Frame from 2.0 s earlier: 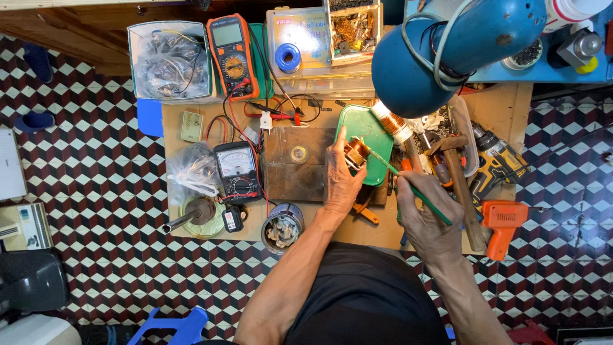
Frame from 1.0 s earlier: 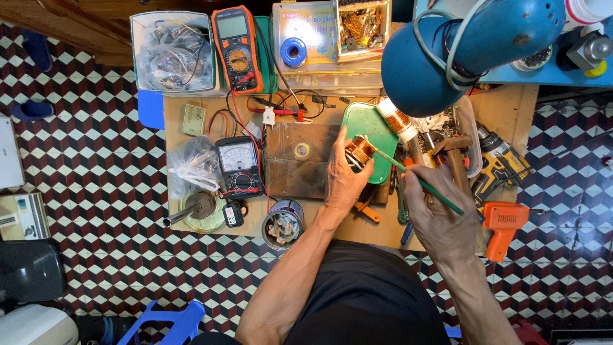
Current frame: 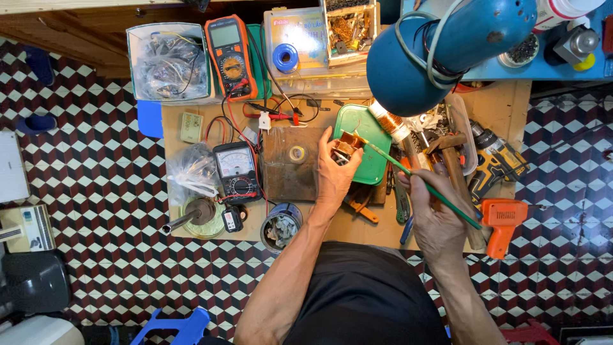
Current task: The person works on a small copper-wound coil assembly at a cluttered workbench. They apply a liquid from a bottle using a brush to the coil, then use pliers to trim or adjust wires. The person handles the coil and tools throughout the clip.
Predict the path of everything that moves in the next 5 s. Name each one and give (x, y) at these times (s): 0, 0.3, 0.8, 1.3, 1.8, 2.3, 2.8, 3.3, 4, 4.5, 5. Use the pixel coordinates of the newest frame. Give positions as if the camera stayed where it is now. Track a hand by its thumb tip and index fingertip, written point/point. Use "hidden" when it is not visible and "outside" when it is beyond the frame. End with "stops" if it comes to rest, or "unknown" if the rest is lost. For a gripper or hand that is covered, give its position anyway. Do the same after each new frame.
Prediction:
small copper-wound coil: (346, 148) (344, 144) (346, 144) (347, 145) (346, 146) (346, 147) (347, 147) (347, 149) (342, 143) (338, 144) (334, 143)
long green paintbrush: (418, 180) (417, 178) (417, 181) (425, 174) (424, 169) (424, 168) (425, 167) (428, 166) (421, 164) (438, 171) (433, 174)
left hand: (361, 150)/(330, 126) (358, 147)/(328, 127) (355, 146)/(328, 128) (346, 141)/(332, 137) (342, 143)/(334, 142) (340, 144)/(336, 142) (339, 142)/(346, 142) (336, 139)/(340, 140) (336, 138)/(345, 140) (322, 134)/(347, 140) (318, 134)/(347, 136)
right hand: (416, 183)/(412, 173) (418, 181)/(414, 173) (417, 183)/(411, 177) (426, 178)/(424, 168) (434, 169)/(426, 165) (431, 170)/(426, 164) (434, 170)/(430, 163) (440, 171)/(435, 164) (429, 168)/(426, 161) (444, 172)/(439, 166) (434, 173)/(430, 167)

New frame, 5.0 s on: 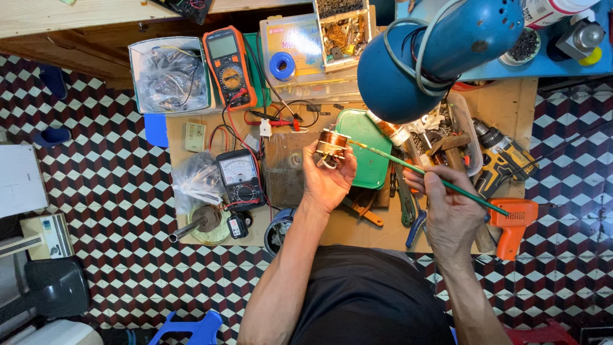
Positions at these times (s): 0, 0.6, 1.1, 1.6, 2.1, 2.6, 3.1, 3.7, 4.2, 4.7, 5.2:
small copper-wound coil: (331, 148) (332, 145) (337, 144) (335, 146) (338, 144) (340, 145) (339, 146) (332, 150) (333, 150) (342, 148) (349, 152)
long green paintbrush: (429, 176) (427, 175) (421, 176) (427, 173) (429, 176) (428, 175) (428, 177) (426, 177) (428, 176) (454, 184) (444, 182)
left hand: (315, 139)/(343, 140) (315, 138)/(344, 139) (319, 135)/(347, 139) (319, 139)/(346, 139) (320, 136)/(349, 139) (331, 139)/(347, 141) (330, 142)/(339, 142) (317, 141)/(343, 140) (318, 142)/(344, 141) (327, 142)/(348, 145) (363, 160)/(340, 141)
right hand: (430, 175)/(426, 168) (431, 175)/(427, 168) (420, 176)/(417, 168) (433, 173)/(427, 168) (429, 178)/(426, 169) (432, 178)/(428, 170) (430, 180)/(427, 172) (426, 179)/(425, 169) (430, 178)/(427, 172) (455, 183)/(452, 177) (438, 183)/(439, 174)

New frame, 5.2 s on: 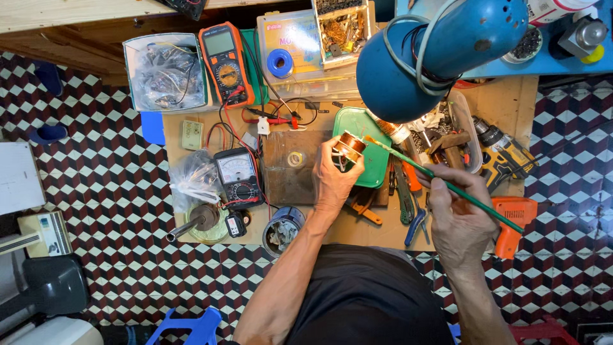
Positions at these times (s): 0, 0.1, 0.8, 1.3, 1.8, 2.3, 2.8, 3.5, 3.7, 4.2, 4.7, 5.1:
long green paintbrush: (443, 182) (442, 182) (412, 174) (419, 175) (400, 170) (413, 173) (413, 173) (457, 125) (428, 142) (439, 136) stops
small clear plastic bottle: (295, 160) (295, 160) (295, 160) (295, 160) (295, 160) (295, 160) (295, 160) (295, 160) (295, 160) (295, 160) (295, 160) (285, 153)
left hand: (361, 158)/(338, 139) (360, 158)/(337, 139) (360, 154)/(338, 140) (361, 156)/(339, 139) (362, 157)/(341, 140) (362, 156)/(341, 140) (362, 154)/(340, 138) (361, 154)/(339, 138) (362, 157)/(339, 139) (328, 199)/(310, 181) (307, 168)/(286, 133) (300, 156)/(282, 136)
right hand: (437, 183)/(438, 174) (436, 181)/(436, 174) (408, 175)/(405, 170) (415, 175)/(413, 168) (391, 172)/(394, 167) (410, 174)/(411, 169) (409, 177)/(412, 168) (429, 157)/(447, 131) (418, 159)/(425, 129) (420, 178)/(426, 140) (443, 202)/(470, 166) (500, 171)/(521, 149)

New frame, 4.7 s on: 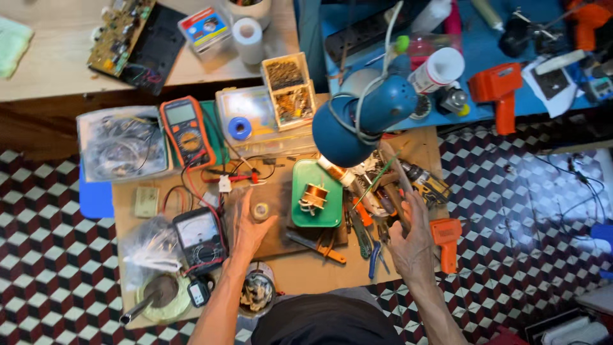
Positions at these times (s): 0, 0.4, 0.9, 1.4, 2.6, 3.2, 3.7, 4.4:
small clear plastic bottle: (261, 211) (253, 204) (350, 227) (372, 200) (272, 176) stops
yellow bottle cap: (463, 110) (463, 110) (470, 113) (405, 188) (269, 162) (283, 175) stops
left hand: (275, 215)/(251, 186) (268, 206)/(249, 189) (362, 232)/(350, 204) (376, 217)/(374, 180) (291, 179)/(263, 167) (279, 194)/(256, 179) (325, 206)/(304, 184) (322, 219)/(311, 200)
right hand: (399, 226)/(411, 192) (433, 193)/(443, 175) (463, 114)/(466, 105) (406, 197)/(397, 179) (369, 238)/(371, 273) (344, 213)/(344, 210) (347, 190)/(343, 188) (325, 194)/(318, 196)

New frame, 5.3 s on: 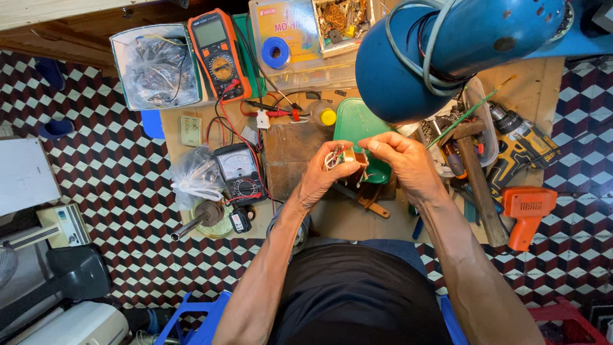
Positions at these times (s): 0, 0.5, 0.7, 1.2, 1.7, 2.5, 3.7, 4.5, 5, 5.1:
small copper-wound coil: (350, 161) (345, 161) (343, 158) (343, 154) (345, 155) (333, 173) (305, 218) (237, 176) (239, 227) (259, 229)
left hand: (354, 164)/(351, 145) (349, 148)/(347, 137) (350, 144)/(345, 131) (350, 139)/(348, 131) (352, 139)/(348, 132) (317, 167)/(327, 161) (307, 205)/(318, 206) (215, 171)/(232, 164) (233, 223)/(259, 196) (259, 228)/(276, 190)
right hand: (372, 144)/(363, 146) (366, 150)/(361, 150) (365, 152)/(365, 152) (366, 153)/(366, 156) (366, 156)/(365, 159) (388, 170)/(378, 170) (415, 147)/(411, 148) (409, 167)/(404, 170) (425, 192)/(419, 197) (434, 208)/(431, 211)

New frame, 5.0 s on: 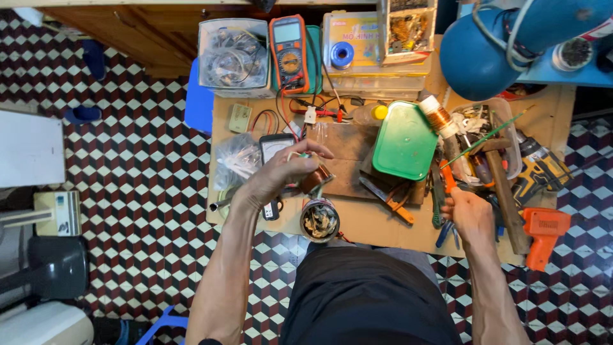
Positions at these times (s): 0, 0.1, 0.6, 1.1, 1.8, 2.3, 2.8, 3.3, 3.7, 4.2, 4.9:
small copper-wound coil: (312, 173) (330, 177) (371, 163) (361, 134) (352, 173) (335, 149) (339, 147) (319, 136) (295, 166) (292, 175) (345, 166)
left hand: (313, 164)/(326, 156) (335, 171)/(343, 153) (379, 164)/(380, 143) (351, 120)/(358, 123) (357, 181)/(363, 160) (334, 143)/(329, 139) (330, 137)/(338, 141) (308, 130)/(329, 132) (302, 146)/(311, 171) (305, 183)/(299, 164) (358, 183)/(336, 146)
right hand: (459, 190)/(451, 197) (476, 192)/(469, 201) (413, 148)/(402, 149) (434, 175)/(419, 176) (485, 166)/(474, 167) (500, 190)/(489, 191) (494, 215)/(482, 216) (505, 226)/(492, 225) (481, 240)/(469, 239) (485, 233)/(473, 234) (377, 190)/(370, 181)

